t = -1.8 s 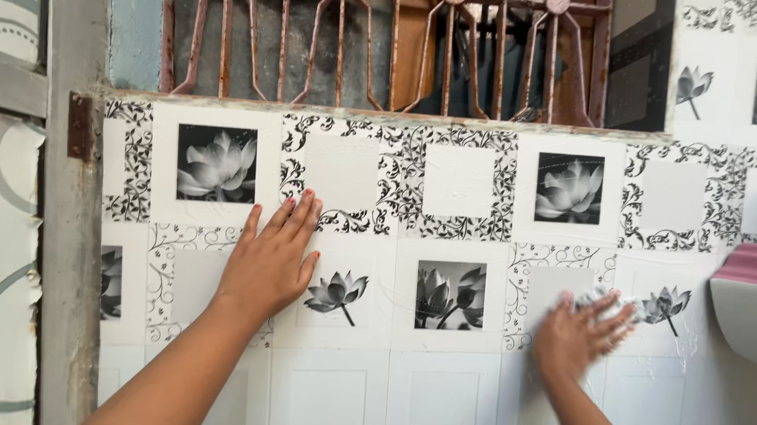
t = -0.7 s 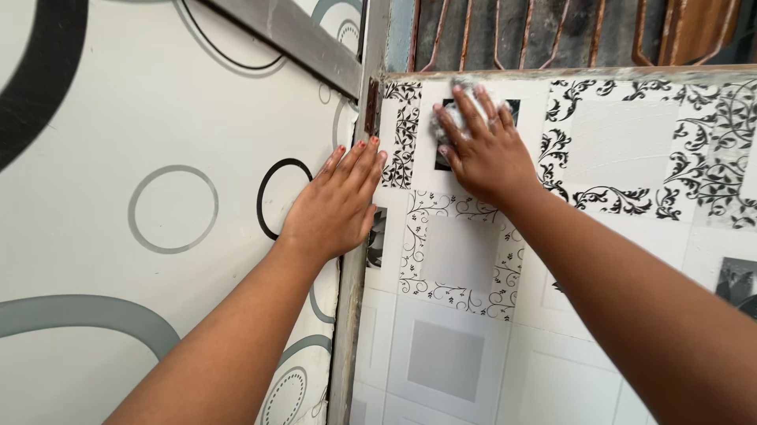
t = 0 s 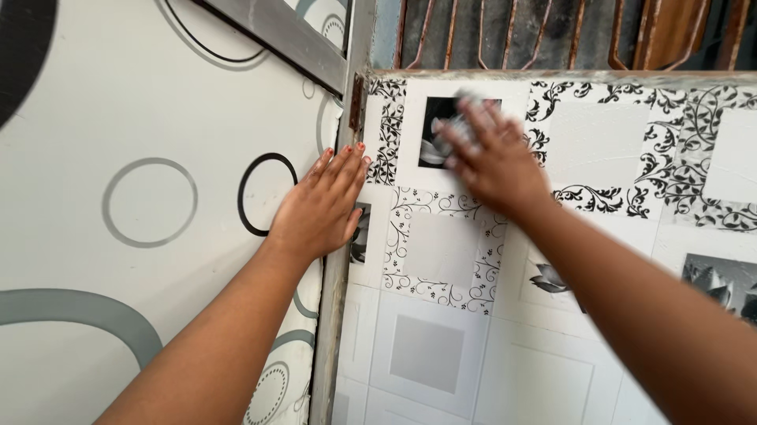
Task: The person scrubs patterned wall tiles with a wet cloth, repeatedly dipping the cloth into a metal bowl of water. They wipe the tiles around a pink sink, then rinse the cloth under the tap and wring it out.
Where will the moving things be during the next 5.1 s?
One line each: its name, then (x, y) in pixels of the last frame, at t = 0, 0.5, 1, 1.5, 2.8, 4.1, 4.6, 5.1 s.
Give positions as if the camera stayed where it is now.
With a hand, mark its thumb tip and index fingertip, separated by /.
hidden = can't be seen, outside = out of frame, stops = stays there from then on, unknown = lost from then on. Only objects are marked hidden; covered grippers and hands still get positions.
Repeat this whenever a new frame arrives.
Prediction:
grey-white wet cloth: (465, 123) (541, 317) (536, 308) outside (510, 314) (487, 266) (418, 386) (708, 370)
left hand: (358, 212)/(362, 159) (388, 236)/(387, 185) (461, 324)/(455, 255) (509, 364)/(478, 271) (390, 316)/(409, 267) (316, 318)/(342, 279) (366, 335)/(386, 290) (553, 317)/(556, 269)
right hand: (446, 165)/(433, 132) (545, 361)/(519, 322) (500, 350)/(510, 309) (754, 389)/outside (471, 355)/(472, 312) (455, 308)/(458, 266) outside/(392, 397) (642, 364)/(683, 342)

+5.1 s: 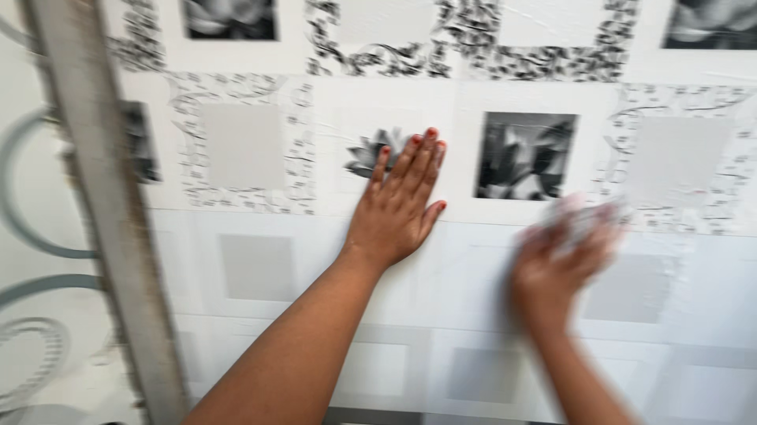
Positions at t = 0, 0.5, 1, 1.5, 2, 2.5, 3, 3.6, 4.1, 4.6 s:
grey-white wet cloth: (588, 223) outside outside (583, 225) (669, 134) outside (625, 53) outside outside (379, 27)
left hand: (443, 202)/(440, 145) (503, 219)/(527, 173) (502, 221)/(524, 175) (502, 220)/(526, 173) (501, 214)/(530, 170) (540, 145)/(555, 83) (540, 129)/(558, 67) (506, 113)/(514, 48) (279, 104)/(247, 43) (267, 137)/(236, 85)
right hand: (531, 232)/(567, 200) (718, 246)/outside (748, 200)/outside (533, 248)/(557, 216) (635, 160)/(676, 125) outside (590, 107)/(610, 62) outside (681, 18)/outside (358, 81)/(337, 29)

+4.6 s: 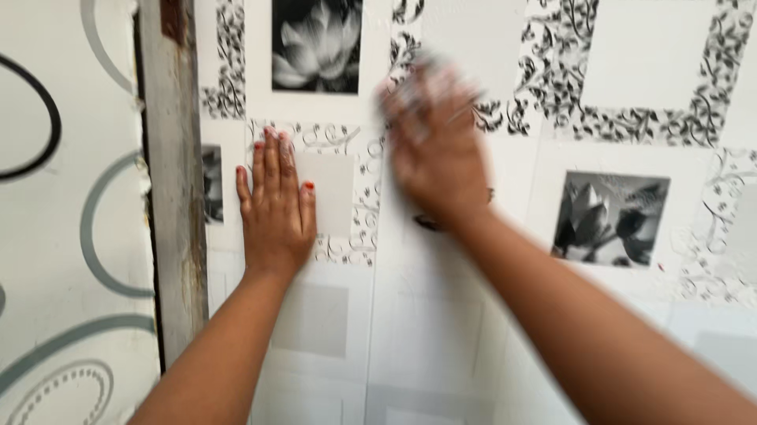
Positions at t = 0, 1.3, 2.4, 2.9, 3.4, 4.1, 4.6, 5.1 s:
grey-white wet cloth: (426, 89) (637, 392) outside outside outside outside outside outside
left hand: (305, 188)/(280, 137) (550, 382)/(569, 342) outside outside outside outside outside outside
right hand: (400, 137)/(385, 89) (601, 417)/(614, 384) outside outside outside outside outside outside

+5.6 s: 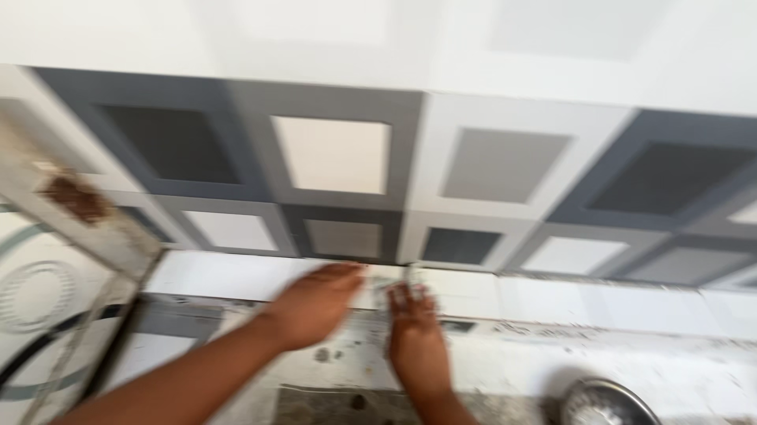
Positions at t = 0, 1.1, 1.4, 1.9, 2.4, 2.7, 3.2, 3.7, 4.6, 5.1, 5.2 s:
grey-white wet cloth: (402, 283) (309, 281) (251, 273) outside outside (108, 196) (321, 207) outside hidden outside hidden
left hand: (342, 302)/(360, 277) (209, 309)/(204, 282) (191, 308)/(196, 285) outside outside outside (76, 130)/outside unknown
right hand: (406, 314)/(397, 287) (328, 309)/(305, 282) (268, 288)/(252, 269) (67, 193)/outside (81, 128)/outside (143, 231)/(81, 203) (370, 238)/(323, 214) outside unknown

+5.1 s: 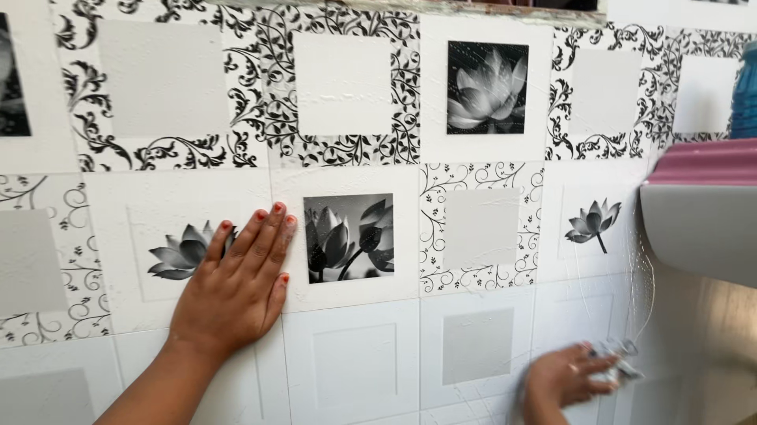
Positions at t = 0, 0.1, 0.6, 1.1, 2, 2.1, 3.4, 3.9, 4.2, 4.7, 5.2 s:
grey-white wet cloth: (613, 362) (564, 318) (561, 221) (264, 422) outside outside outside (476, 424) (556, 382) outside outside
left hand: (286, 275)/(292, 219) (281, 280)/(288, 223) (270, 290)/(276, 234) (216, 396)/(220, 341) outside outside outside outside outside outside outside
right hand: (594, 305)/(626, 296) (535, 279)/(570, 262) (539, 250)/(557, 231) outside outside outside outside outside outside/(569, 407) outside outside

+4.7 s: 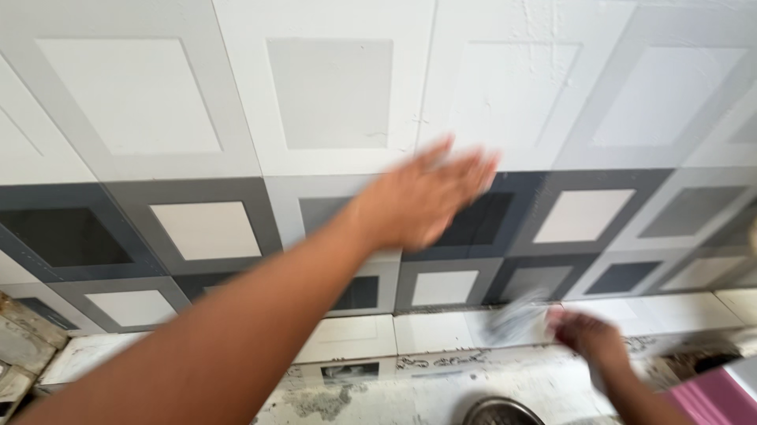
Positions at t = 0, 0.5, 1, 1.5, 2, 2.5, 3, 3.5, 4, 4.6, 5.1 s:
grey-white wet cloth: (518, 321) (463, 386) (468, 359) (505, 424) outside (528, 160) (518, 40) (562, 230) (596, 224) (445, 187) (650, 183)
left hand: (451, 210)/(492, 167) (384, 324)/(397, 304) (377, 342)/(383, 329) (384, 348)/(394, 332) (374, 307)/(398, 285) (438, 55)/outside outside outside (389, 156)/(438, 118) (397, 164)/(436, 120) (428, 195)/(470, 165)
right hand: (565, 318)/(557, 314) (452, 372)/(451, 342) (479, 380)/(470, 360) outside/(508, 411) (543, 411)/(525, 390) (478, 170)/(535, 133) (504, 42)/outside (557, 181)/(601, 184) (542, 195)/(596, 200) (406, 180)/(446, 152) (628, 141)/(679, 137)

